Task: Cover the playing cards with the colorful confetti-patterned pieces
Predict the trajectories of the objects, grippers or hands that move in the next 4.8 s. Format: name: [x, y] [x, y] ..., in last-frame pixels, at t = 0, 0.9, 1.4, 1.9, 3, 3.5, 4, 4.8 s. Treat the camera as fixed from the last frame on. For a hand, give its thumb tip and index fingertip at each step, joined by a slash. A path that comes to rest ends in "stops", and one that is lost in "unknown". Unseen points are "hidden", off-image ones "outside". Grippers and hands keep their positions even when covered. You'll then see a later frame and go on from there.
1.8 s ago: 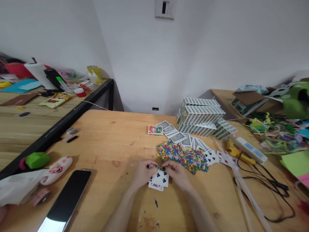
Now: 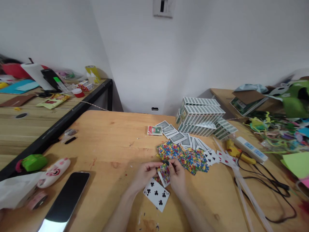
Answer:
jack playing card: [165, 175] [156, 178] [154, 172] [161, 175] [164, 172] [159, 169] [157, 165] [158, 175]
small green clip: [165, 166] [158, 164] [156, 165] [162, 167] [164, 162] [163, 161] [163, 161] [162, 168]
left hand: [159, 171]/[164, 166] [155, 163]/[156, 165] [151, 159]/[152, 162] [158, 169]/[161, 166] unknown
right hand: [169, 163]/[168, 165] [160, 167]/[159, 169] [163, 169]/[159, 166] [165, 167]/[164, 167] [170, 162]/[170, 163] [168, 162]/[168, 165] [167, 162]/[167, 164] [165, 168]/[162, 167]

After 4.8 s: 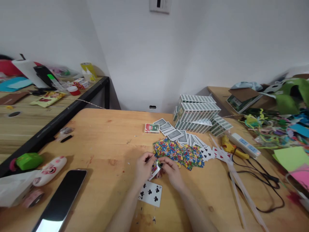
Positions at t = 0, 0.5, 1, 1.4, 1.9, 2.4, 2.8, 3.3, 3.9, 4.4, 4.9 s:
five of clubs playing card: [150, 193] [150, 193] [150, 193] [150, 193] [149, 193] [150, 193] [157, 168] [160, 165] stops
jack playing card: [154, 171] [154, 169] [158, 169] [163, 172] [147, 152] [149, 153] [154, 151] hidden hidden hidden hidden
small green clip: [159, 164] [156, 163] [159, 160] [163, 161] [140, 151] [142, 151] [146, 152] hidden hidden hidden hidden
left hand: [155, 157]/[155, 160] [150, 155]/[150, 159] [153, 159]/[154, 162] [153, 161]/[156, 165] [142, 152]/[141, 151] [145, 154]/[144, 149] [147, 153]/[148, 151] [156, 160]/[158, 158] stops
right hand: [161, 164]/[158, 163] [161, 168]/[155, 163] [165, 160]/[163, 163] [168, 160]/[169, 164] [151, 191]/[153, 181] [155, 195]/[156, 189] [163, 168]/[164, 174] [165, 164]/[166, 171] [166, 163]/[167, 170] [166, 164]/[167, 172] [167, 163]/[167, 168]

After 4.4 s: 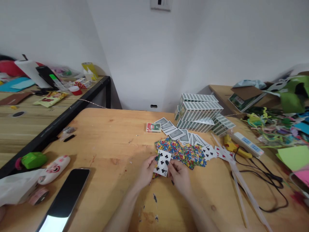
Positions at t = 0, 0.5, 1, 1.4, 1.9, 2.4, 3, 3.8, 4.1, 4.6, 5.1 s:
five of clubs playing card: [162, 163] [163, 162] [161, 160] [162, 161] [168, 160] [170, 163] [169, 164] [171, 164] [172, 165] [168, 161] [171, 163]
jack playing card: hidden hidden [168, 160] [170, 162] [172, 160] [176, 159] [175, 163] hidden hidden [172, 163] hidden
left hand: [158, 160]/[162, 158] [158, 159]/[162, 157] [156, 158]/[160, 155] [158, 160]/[161, 160] [164, 165]/[167, 168] [165, 167]/[166, 175] [164, 166]/[166, 170] [167, 173]/[171, 168] [168, 174]/[173, 168] [162, 168]/[165, 166] [166, 173]/[169, 173]
right hand: [168, 163]/[169, 171] [169, 162]/[170, 167] [169, 162]/[165, 161] [170, 163]/[168, 164] [172, 162]/[171, 165] [174, 162]/[174, 153] [175, 162]/[172, 158] stops

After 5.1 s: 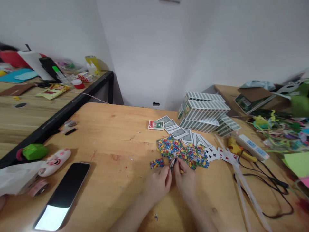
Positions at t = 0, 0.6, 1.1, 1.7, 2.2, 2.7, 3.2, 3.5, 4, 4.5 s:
five of clubs playing card: [172, 162] [176, 165] [172, 163] [174, 164] [168, 159] [172, 163] [167, 159] [169, 160] [166, 158] [166, 159]
left hand: [168, 172]/[170, 173] [172, 176]/[176, 170] [167, 173]/[170, 167] [172, 177]/[176, 170] [162, 167]/[165, 165] [168, 174]/[173, 169] [164, 167]/[167, 169] [166, 170]/[169, 175] [162, 165]/[165, 170] [162, 165]/[164, 170]
right hand: [176, 162]/[174, 158] [179, 163]/[175, 158] [176, 161]/[173, 159] [176, 163]/[173, 160] [170, 162]/[166, 159] [171, 166]/[171, 162] [172, 163]/[168, 161] [172, 164]/[170, 162] [172, 163]/[168, 161] [172, 164]/[170, 166]

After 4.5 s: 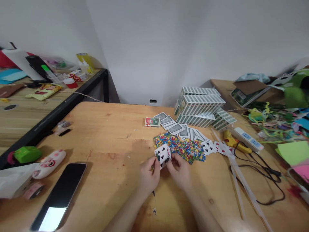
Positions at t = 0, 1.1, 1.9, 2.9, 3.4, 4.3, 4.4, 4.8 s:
five of clubs playing card: [162, 155] [161, 159] [153, 160] [158, 162] [161, 163] [159, 168] stops
left hand: [158, 161]/[161, 165] [157, 157]/[159, 160] [162, 160]/[154, 151] [161, 162]/[163, 160] [160, 164]/[164, 159] [160, 158]/[160, 160] stops
right hand: [168, 160]/[167, 161] [162, 165]/[162, 172] [161, 165]/[161, 174] [171, 162]/[165, 159] [172, 161]/[166, 159] [163, 162]/[161, 167] [163, 161]/[159, 166] [165, 165]/[159, 164]

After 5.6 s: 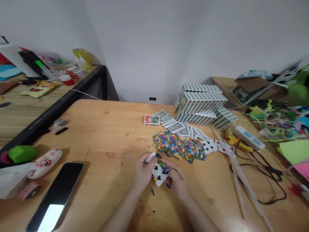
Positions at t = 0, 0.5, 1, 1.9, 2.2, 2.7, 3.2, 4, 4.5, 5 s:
five of clubs playing card: [157, 169] [157, 161] [160, 164] [164, 162] [164, 159] [158, 171] [153, 165] [152, 167] [158, 154] [160, 155]
small green clip: [161, 164] [165, 159] [166, 161] [168, 160] [166, 157] [160, 159] [157, 159] [156, 161] [164, 153] [166, 153]
left hand: [158, 156]/[158, 157] [161, 161]/[162, 158] [159, 165]/[165, 159] [159, 164]/[163, 159] [158, 158]/[160, 156] [159, 159]/[160, 159] [155, 154]/[155, 156] [154, 154]/[152, 157] [154, 153]/[153, 144] [154, 153]/[152, 144]
right hand: [166, 168]/[158, 163] [170, 161]/[164, 159] [173, 161]/[167, 157] [174, 158]/[170, 156] [172, 157]/[170, 155] [162, 162]/[157, 165] [161, 164]/[155, 164] [159, 164]/[156, 172] [166, 159]/[166, 146] [166, 159]/[166, 144]

